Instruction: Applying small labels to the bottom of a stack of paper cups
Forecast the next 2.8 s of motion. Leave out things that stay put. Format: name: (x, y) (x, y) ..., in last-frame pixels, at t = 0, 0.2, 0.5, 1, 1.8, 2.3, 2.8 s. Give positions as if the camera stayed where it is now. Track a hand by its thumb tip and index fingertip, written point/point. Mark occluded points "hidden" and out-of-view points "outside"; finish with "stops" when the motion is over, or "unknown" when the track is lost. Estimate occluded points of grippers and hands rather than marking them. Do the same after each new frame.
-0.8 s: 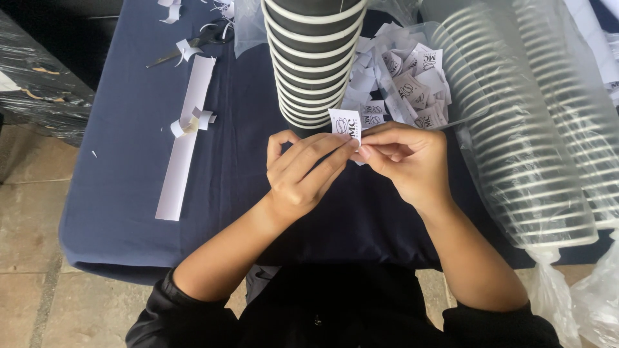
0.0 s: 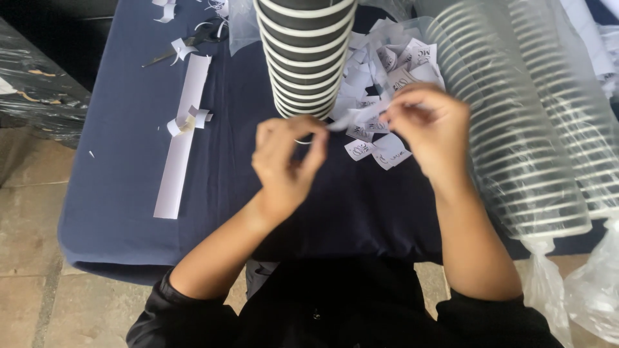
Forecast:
stack of black paper cups: (306, 58) (306, 58) (306, 58) (306, 58) (309, 68) (315, 70) (315, 69)
white MC logo label: (339, 123) (333, 122) (341, 138) (355, 144) (347, 139) (334, 136) (332, 132)
small white label backing paper: (373, 109) (379, 68) hidden hidden hidden hidden hidden
left hand: (326, 131)/(324, 131) (316, 129)/(315, 133) (338, 146)/(333, 146) (338, 153)/(341, 158) (331, 123)/(296, 69) (316, 108)/(310, 72) (312, 109)/(311, 74)
right hand: (387, 109)/(389, 107) (394, 87)/(394, 70) (376, 105)/(372, 98) (366, 139)/(361, 144) (349, 134)/(354, 134) (341, 133)/(350, 132) (339, 131)/(342, 127)

